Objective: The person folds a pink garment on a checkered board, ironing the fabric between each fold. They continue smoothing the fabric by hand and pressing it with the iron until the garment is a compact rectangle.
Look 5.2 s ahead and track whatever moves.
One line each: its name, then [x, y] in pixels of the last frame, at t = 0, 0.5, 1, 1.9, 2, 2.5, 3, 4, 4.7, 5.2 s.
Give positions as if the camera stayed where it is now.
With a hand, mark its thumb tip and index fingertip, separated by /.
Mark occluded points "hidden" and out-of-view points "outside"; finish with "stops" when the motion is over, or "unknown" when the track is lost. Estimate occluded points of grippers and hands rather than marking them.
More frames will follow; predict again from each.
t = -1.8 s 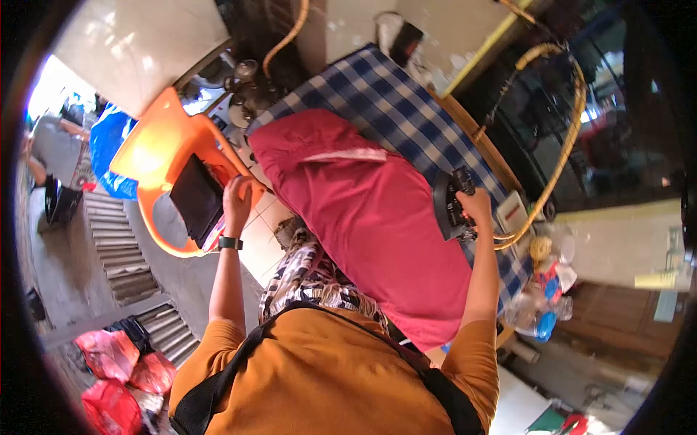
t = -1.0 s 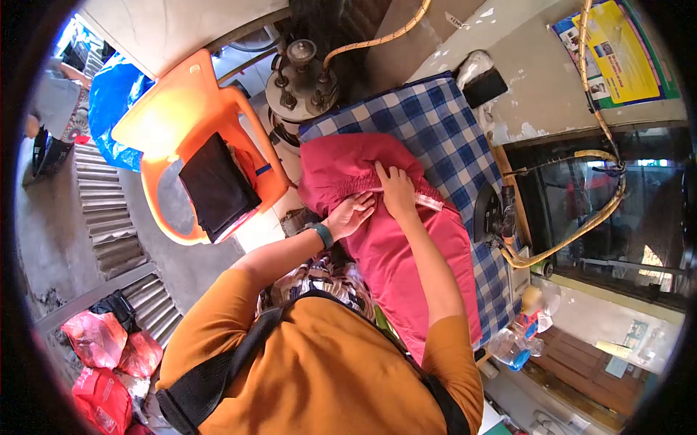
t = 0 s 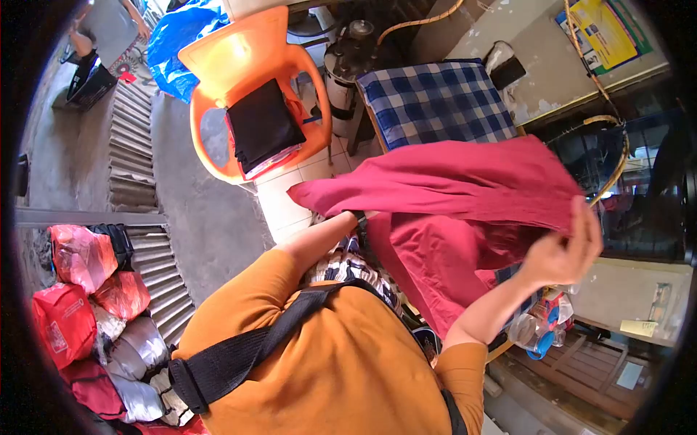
pink garment: [441, 212] [472, 205] [388, 238] [345, 264] [345, 273] [412, 258] [440, 244] [430, 265] [441, 206] [451, 188]
left hand: [396, 190]/[396, 176] [321, 134]/[313, 114] [300, 129]/[292, 109] [356, 135]/[354, 107] [368, 135]/[365, 106] [456, 137]/[458, 110] [459, 128]/[444, 123] [426, 149]/[442, 128] [483, 65]/[479, 66] [483, 77]/[477, 75]

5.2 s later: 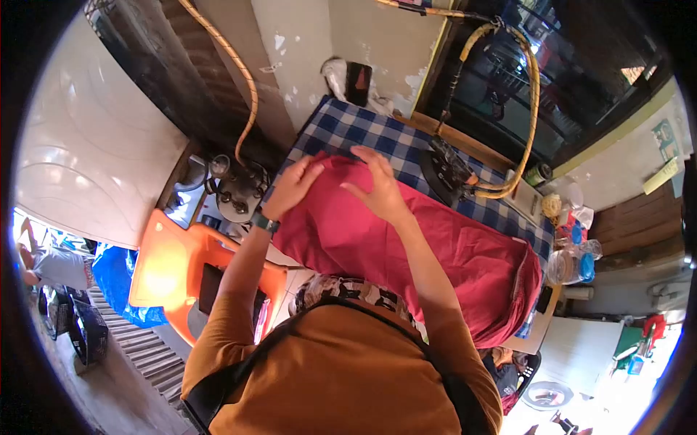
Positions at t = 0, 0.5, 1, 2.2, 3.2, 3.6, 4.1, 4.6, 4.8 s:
pink garment: [397, 241] [376, 244] [387, 245] [434, 257] [460, 265] [426, 243] [401, 234] [400, 247] [404, 255]
black steam iron: [444, 172] [444, 172] [444, 172] [444, 172] [444, 172] [444, 172] [443, 171] [412, 158] [358, 190]
left hand: [321, 165]/[318, 162] [310, 174]/[320, 176] [312, 172]/[320, 175] [289, 158]/[291, 160] [280, 137]/[280, 130] [334, 151]/[329, 147] [319, 186]/[305, 175] [309, 169]/[308, 170] [302, 167]/[299, 171]
right hand: [349, 177]/[355, 153] [329, 178]/[328, 172] [327, 191]/[324, 185] [514, 240]/[519, 235] [585, 306]/[589, 301] [520, 256]/[523, 249] [450, 161]/[458, 147] [407, 147]/[413, 149] [352, 173]/[358, 170]

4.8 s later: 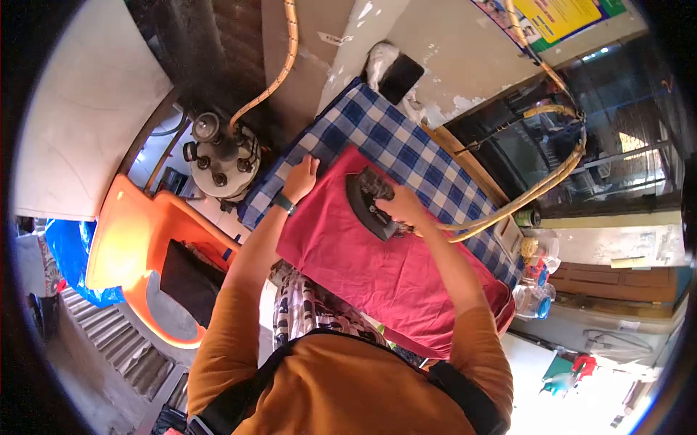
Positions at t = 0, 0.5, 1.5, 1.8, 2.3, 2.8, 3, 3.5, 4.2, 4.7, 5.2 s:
pink garment: [381, 259] [381, 259] [381, 259] [381, 259] [381, 259] [381, 259] [381, 259] [381, 259] [388, 264] [415, 253] [390, 275]
black steam iron: [374, 202] [323, 211] [460, 281] [425, 277] [412, 270] [479, 301] [410, 304] [446, 251] [483, 210] stops
left hand: [319, 163]/[312, 165] [201, 277]/[206, 273] outside outside [471, 382]/[463, 365] [327, 215]/[294, 194] [314, 182]/[301, 177] [360, 192]/[355, 185] [361, 179]/[345, 166] [372, 99]/[353, 81] [289, 200]/[293, 190]
right hand: [384, 193]/[388, 188] [323, 213]/[329, 206] [470, 285]/[472, 285] [434, 283]/[435, 281] [427, 279]/[429, 274] [489, 300]/[486, 305] [417, 315]/[420, 298] [460, 254]/[460, 250] [505, 314]/[515, 312] [541, 306]/[553, 305] [500, 340]/[506, 333]

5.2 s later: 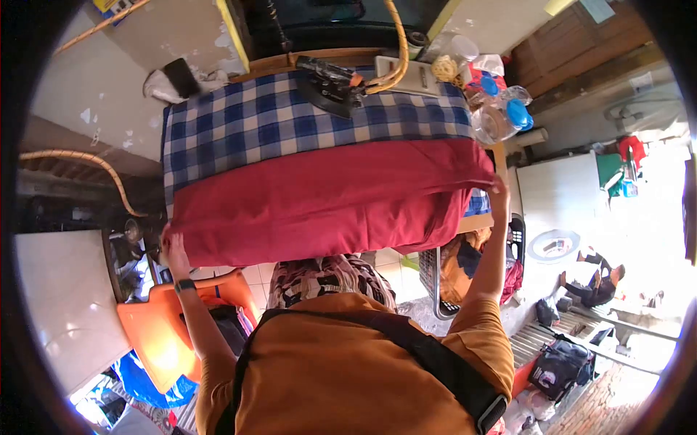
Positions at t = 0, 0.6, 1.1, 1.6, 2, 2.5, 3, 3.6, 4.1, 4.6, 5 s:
pink garment: [332, 204] [321, 202] [323, 200] [318, 190] stops
black steam iron: [329, 87] [329, 87] [329, 87] [329, 87] [329, 87] [323, 87] [269, 149] [196, 233] [370, 207] [326, 168] [397, 140]
left hand: [169, 230]/[169, 221] [171, 194]/[179, 192] [158, 193]/[162, 196] [139, 153]/[144, 154] [183, 144]/[180, 145] [180, 159]/[175, 167] [175, 187]/[167, 195] [141, 245]/[135, 241] [187, 241]/[180, 240] [213, 170]/[201, 158] [205, 174]/[192, 170]
right hand: [491, 184]/[491, 171] [471, 134]/[473, 132] [493, 149]/[495, 148] [532, 138]/[533, 140] [422, 92]/[425, 82] [316, 78]/[322, 76] [257, 140]/[267, 125] [184, 237]/[187, 222] [362, 197]/[373, 190] [321, 158]/[334, 160] [396, 126]/[399, 136]

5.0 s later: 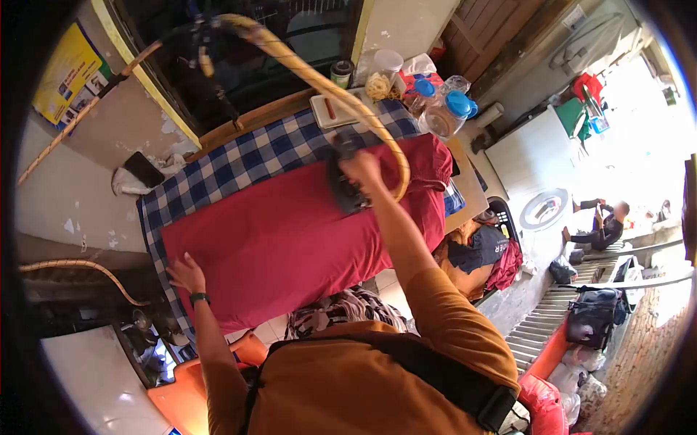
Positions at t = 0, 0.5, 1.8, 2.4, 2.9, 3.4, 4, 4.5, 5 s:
pink garment: [310, 234] [310, 234] [310, 234] [310, 234] [306, 239] [304, 303] [273, 208] [284, 215] [286, 221]
black steam iron: [348, 174] [328, 212] [283, 214] [249, 135] stops
left hand: [190, 254]/[177, 254] [197, 318]/[188, 324] [219, 360]/[221, 362] [174, 270]/[165, 268] [168, 245]/[165, 243] [87, 333]/[78, 318] [111, 208]/[109, 211] [149, 233]/[139, 235] [187, 314]/[182, 318]
right hand: [343, 162]/[349, 170] [320, 209]/[330, 209] [277, 206]/[284, 195] [305, 123]/[308, 106] [422, 156]/[435, 149] [532, 100]/[539, 100] [405, 67]/[422, 67] [403, 122]/[423, 102] [430, 218]/[435, 219]

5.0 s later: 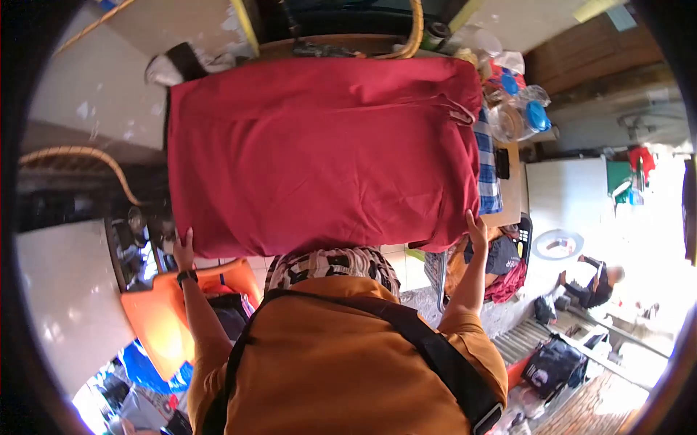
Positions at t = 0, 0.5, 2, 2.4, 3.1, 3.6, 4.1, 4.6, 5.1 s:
black steam iron: [327, 51] [327, 51] [344, 39] [408, 173] [384, 168] [224, 188] [213, 233] [427, 165] [406, 202]
left hand: [187, 227]/[181, 229] [185, 243]/[185, 245] [228, 305]/[224, 309] [235, 237]/[222, 237] [214, 205]/[203, 204] [174, 212]/[170, 215] [96, 238]/[121, 245] outside outside
right hand: [468, 210]/[470, 212] [491, 214]/[503, 215] [366, 28]/[369, 5] [408, 160]/[414, 131] [386, 155]/[391, 158] [220, 181]/[226, 179] [191, 245]/[192, 221] [429, 151]/[433, 159] [411, 195]/[415, 194]

